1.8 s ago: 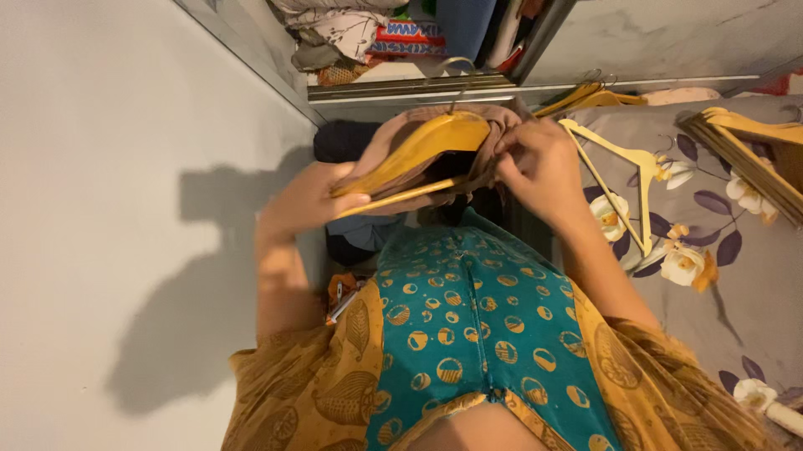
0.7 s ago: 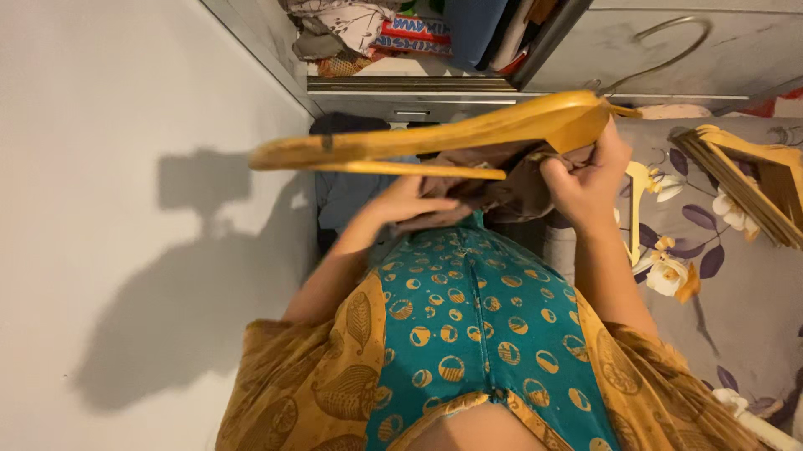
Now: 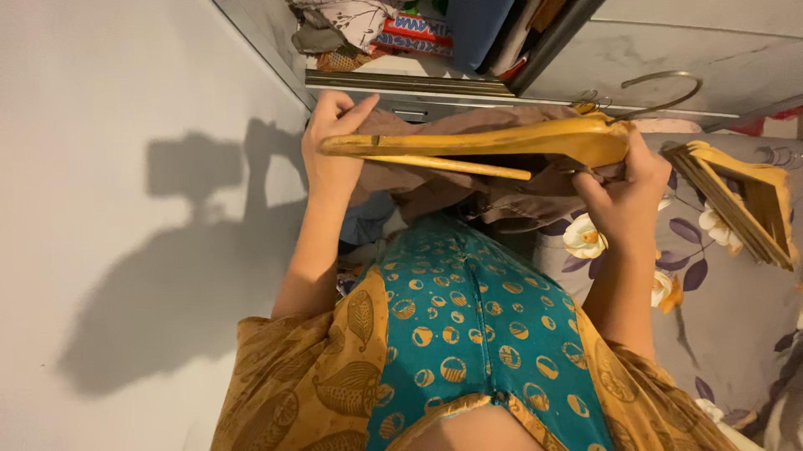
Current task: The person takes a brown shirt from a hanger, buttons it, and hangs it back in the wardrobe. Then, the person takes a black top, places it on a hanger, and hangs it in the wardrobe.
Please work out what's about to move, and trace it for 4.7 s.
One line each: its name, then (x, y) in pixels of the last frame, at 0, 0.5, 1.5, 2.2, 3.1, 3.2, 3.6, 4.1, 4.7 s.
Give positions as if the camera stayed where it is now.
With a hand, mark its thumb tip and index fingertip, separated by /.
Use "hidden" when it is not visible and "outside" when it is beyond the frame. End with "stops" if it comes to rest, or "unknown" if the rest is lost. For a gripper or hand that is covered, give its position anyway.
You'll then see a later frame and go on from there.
brown shirt: (483, 190) (482, 191) (475, 192) (482, 182) (465, 183) (469, 180) (499, 184) (510, 169) (500, 159)
wooden hanger: (552, 140) (570, 128) (533, 154) (536, 135) (528, 124) (521, 124) (513, 117) (523, 95) (511, 92)
left hand: (362, 121)/(373, 98) (336, 108)/(338, 96) (367, 125)/(377, 116) (354, 134)/(367, 128) (324, 95)/(331, 95) (324, 89)/(318, 110) (468, 145)/(464, 158) (423, 128)/(398, 120) (413, 109)/(417, 85)
right hand: (585, 170)/(602, 148) (595, 165)/(611, 140) (563, 182)/(587, 163) (568, 161)/(585, 132) (561, 148)/(578, 117) (555, 151)/(577, 115) (540, 146)/(568, 104) (561, 124)/(598, 78) (544, 118)/(573, 72)

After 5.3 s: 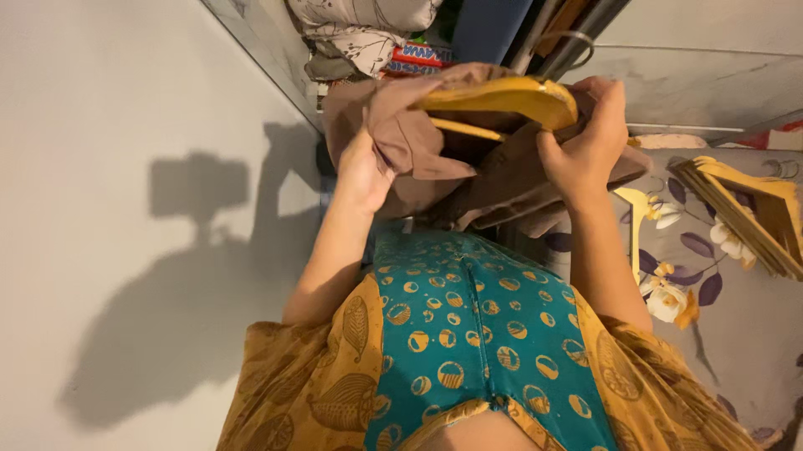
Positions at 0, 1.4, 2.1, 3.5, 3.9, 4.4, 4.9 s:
brown shirt: (483, 173) (471, 178) (445, 130) (446, 153) (469, 135) (514, 110) (527, 98)
wooden hanger: (508, 100) (483, 146) (464, 167) (426, 67) (450, 64) (502, 2) outside
left hand: (364, 116)/(390, 108) (404, 154)/(400, 127) (381, 145)/(382, 136) (368, 121)/(340, 104) (384, 125)/(360, 102) (432, 73)/(387, 48) (444, 59)/(398, 28)
right hand: (550, 127)/(582, 93) (527, 150)/(551, 124) (503, 139)/(529, 139) (493, 136)/(506, 114) (470, 159)/(466, 146) (474, 140)/(489, 111) (490, 129)/(510, 118)

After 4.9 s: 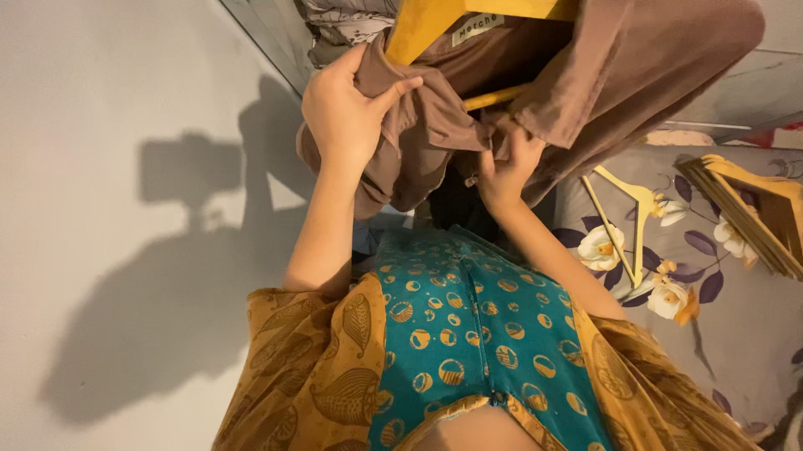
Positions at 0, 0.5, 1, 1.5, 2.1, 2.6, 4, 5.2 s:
brown shirt: (514, 106) (519, 121) (516, 115) (463, 137) (451, 152) (427, 147) (440, 171) (447, 193)
wooden hanger: (477, 13) (481, 16) (459, 7) (438, 28) (436, 70) (456, 118) (441, 124) (441, 143)
left hand: (425, 81)/(379, 56) (422, 95)/(380, 79) (411, 89)/(370, 60) (399, 101)/(361, 66) (395, 101)/(361, 74) (469, 181)/(447, 143) (442, 145)/(444, 136) (446, 166)/(447, 157)
right hand: (486, 137)/(503, 126) (484, 122)/(498, 121) (496, 143)/(499, 133) (473, 166)/(485, 114) (471, 146)/(473, 127) (465, 144)/(463, 131) (472, 151)/(482, 134) (463, 166)/(462, 166)

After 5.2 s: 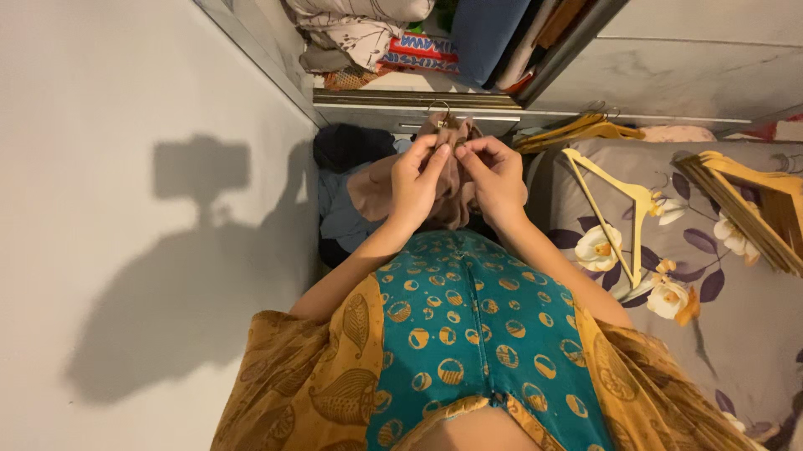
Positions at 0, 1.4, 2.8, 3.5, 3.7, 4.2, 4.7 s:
brown shirt: (442, 178) (444, 169) (434, 170) (439, 179) (438, 175) (418, 146) (415, 147)
wooden hanger: (443, 124) (431, 116) (454, 129) (456, 132) (457, 128) (454, 121) (464, 117)
left hand: (446, 149)/(447, 140) (463, 153)/(457, 133) (459, 184)/(462, 161) (451, 164)/(458, 150) (451, 167)/(454, 147) (436, 156)/(434, 151) (455, 157)/(458, 142)
right hand: (462, 151)/(460, 151) (474, 145)/(475, 146) (468, 181)/(456, 152) (459, 172)/(463, 162) (461, 159)/(467, 155) (442, 163)/(448, 152) (464, 156)/(465, 155)

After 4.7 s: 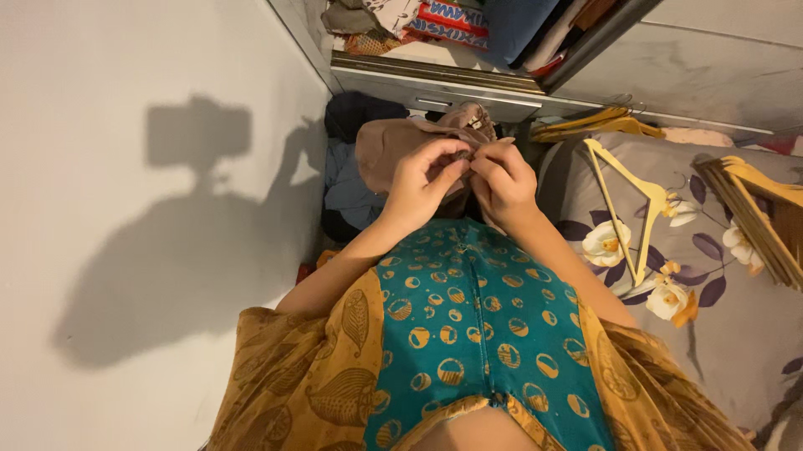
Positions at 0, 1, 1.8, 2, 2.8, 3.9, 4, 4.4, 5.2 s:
brown shirt: (424, 150) (434, 189) (464, 114) (478, 96) (502, 64) (475, 153) (474, 145) (485, 101) (489, 86)
wooden hanger: (476, 124) (456, 151) hidden hidden hidden (479, 63) (483, 54) outside outside
left hand: (464, 164)/(467, 149) (458, 194)/(461, 187) (448, 249)/(451, 240) (449, 190)/(449, 162) outside (434, 25)/(422, 5) (432, 21)/(421, 7) outside outside
right hand: (473, 164)/(474, 162) (465, 204)/(460, 191) (533, 88)/(546, 91) (563, 62)/(573, 72) (638, 58)/(635, 63) (574, 60)/(579, 69) (605, 43)/(604, 52) (492, 137)/(505, 130) (542, 95)/(533, 86)

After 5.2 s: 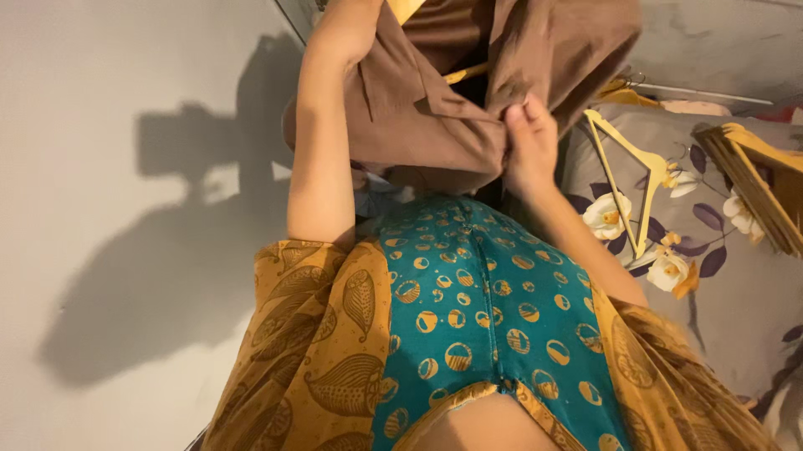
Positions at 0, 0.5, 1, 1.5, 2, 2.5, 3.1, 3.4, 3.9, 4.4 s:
brown shirt: (464, 113) (458, 142) (489, 184) (443, 175) (439, 168) (435, 180) (442, 171) (446, 168) (444, 167) (437, 169)
wooden hanger: (420, 13) (453, 50) (465, 141) hidden hidden hidden hidden hidden hidden hidden
left hand: outside (405, 52)/(403, 44) (455, 144)/(447, 144) (466, 161)/(469, 160) (451, 171)/(458, 159) (441, 190)/(448, 179) (454, 164)/(438, 169) (464, 173)/(447, 178) (463, 170)/(453, 163) (471, 179)/(459, 159)
right hand: (515, 112)/(505, 105) (475, 165)/(472, 150) (489, 170)/(484, 165) (475, 176)/(472, 172) (481, 184)/(472, 174) (459, 190)/(458, 173) (477, 172)/(490, 172) (474, 174)/(482, 169) (476, 173)/(481, 161) (479, 166)/(485, 157)

